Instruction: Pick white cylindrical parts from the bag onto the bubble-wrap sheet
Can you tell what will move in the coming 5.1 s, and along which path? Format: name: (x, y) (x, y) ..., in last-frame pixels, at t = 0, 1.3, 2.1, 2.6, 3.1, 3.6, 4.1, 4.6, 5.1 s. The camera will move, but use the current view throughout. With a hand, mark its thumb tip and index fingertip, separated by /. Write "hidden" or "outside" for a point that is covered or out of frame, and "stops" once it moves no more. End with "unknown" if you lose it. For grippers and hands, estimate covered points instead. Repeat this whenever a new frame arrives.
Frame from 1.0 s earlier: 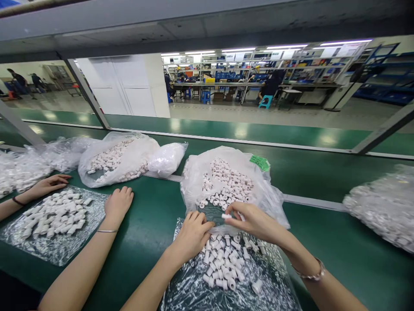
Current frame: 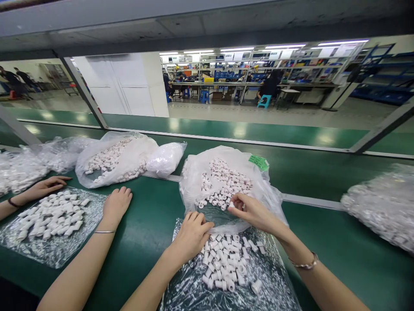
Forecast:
white cylindrical part: (232, 205) (226, 204) (231, 204) (227, 233) hidden hidden hidden hidden hidden
white cylindrical part: hidden hidden hidden hidden hidden hidden (253, 194) (256, 185) hidden
right hand: (230, 207)/(233, 207) (223, 204)/(229, 206) (227, 203)/(227, 206) (221, 237)/(221, 242) (243, 210)/(239, 212) (237, 197)/(240, 205) (241, 192)/(245, 197) (254, 180)/(254, 193) (237, 200)/(241, 204)

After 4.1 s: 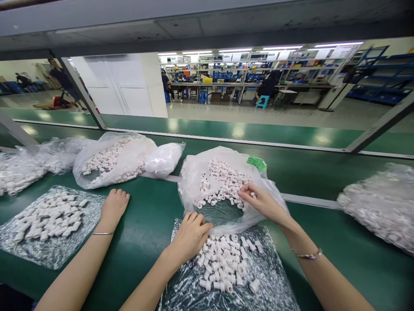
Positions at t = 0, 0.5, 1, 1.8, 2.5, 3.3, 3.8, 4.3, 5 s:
white cylindrical part: (251, 194) (253, 185) hidden hidden hidden hidden hidden hidden hidden
right hand: (239, 192)/(243, 197) (252, 180)/(251, 193) (235, 200)/(239, 204) (233, 202)/(233, 200) (223, 233)/(220, 230) (226, 198)/(225, 197) (234, 186)/(229, 190) (222, 199)/(224, 199) (223, 209)/(223, 205)

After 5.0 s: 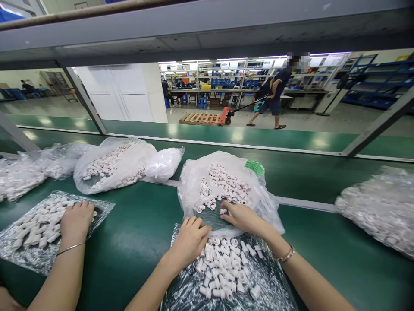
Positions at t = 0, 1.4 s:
right hand: (222, 213)/(222, 210) (217, 204)/(214, 201)

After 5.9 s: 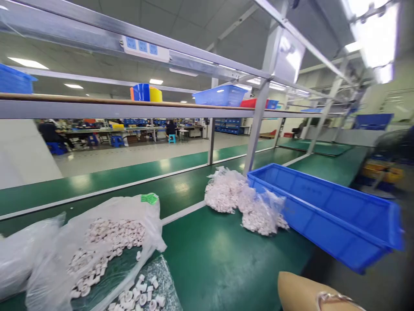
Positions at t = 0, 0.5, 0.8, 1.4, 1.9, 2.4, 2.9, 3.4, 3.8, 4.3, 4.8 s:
small white bundle of plastic bags: (25, 255) (25, 255) (25, 255) (21, 246) (7, 267) outside (6, 300) (4, 303) (3, 297) outside outside

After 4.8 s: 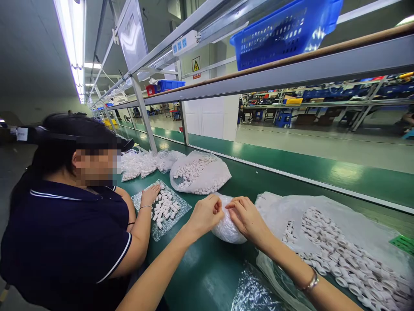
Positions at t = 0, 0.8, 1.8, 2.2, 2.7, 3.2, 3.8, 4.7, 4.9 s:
small white bundle of plastic bags: (228, 220) (230, 227) (233, 229) (235, 228) (236, 225) (234, 220) (237, 229) (242, 187) (241, 189)
left hand: (219, 210)/(221, 211) (223, 215)/(224, 216) (232, 221)/(231, 223) (232, 220)/(235, 221) (229, 218)/(232, 219) (209, 208)/(212, 209) (225, 208)/(226, 216) (234, 219)/(246, 201) (239, 214)/(247, 197)
right hand: (231, 210)/(227, 209) (232, 215)/(231, 217) (238, 220)/(234, 223) (241, 222)/(238, 224) (246, 221)/(239, 216) (251, 210)/(247, 207) (243, 234)/(235, 235) (244, 212)/(241, 210) (246, 215)/(245, 217)

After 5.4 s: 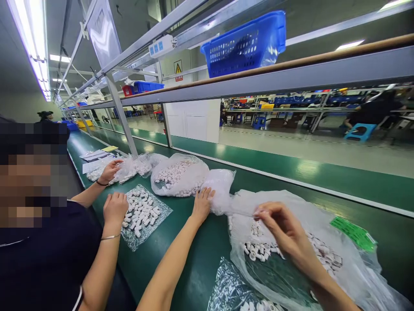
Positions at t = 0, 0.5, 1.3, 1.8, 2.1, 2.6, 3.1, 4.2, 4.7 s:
clear empty plastic bag: (241, 210) (343, 270) outside outside outside outside outside (177, 297) (171, 297)
left hand: (207, 203)/(214, 191) (199, 201)/(206, 185) outside outside outside outside/(274, 308) (201, 292)/(209, 290) (153, 283)/(147, 257) (179, 266)/(180, 251)
right hand: (263, 214)/(263, 215) outside outside outside outside unknown

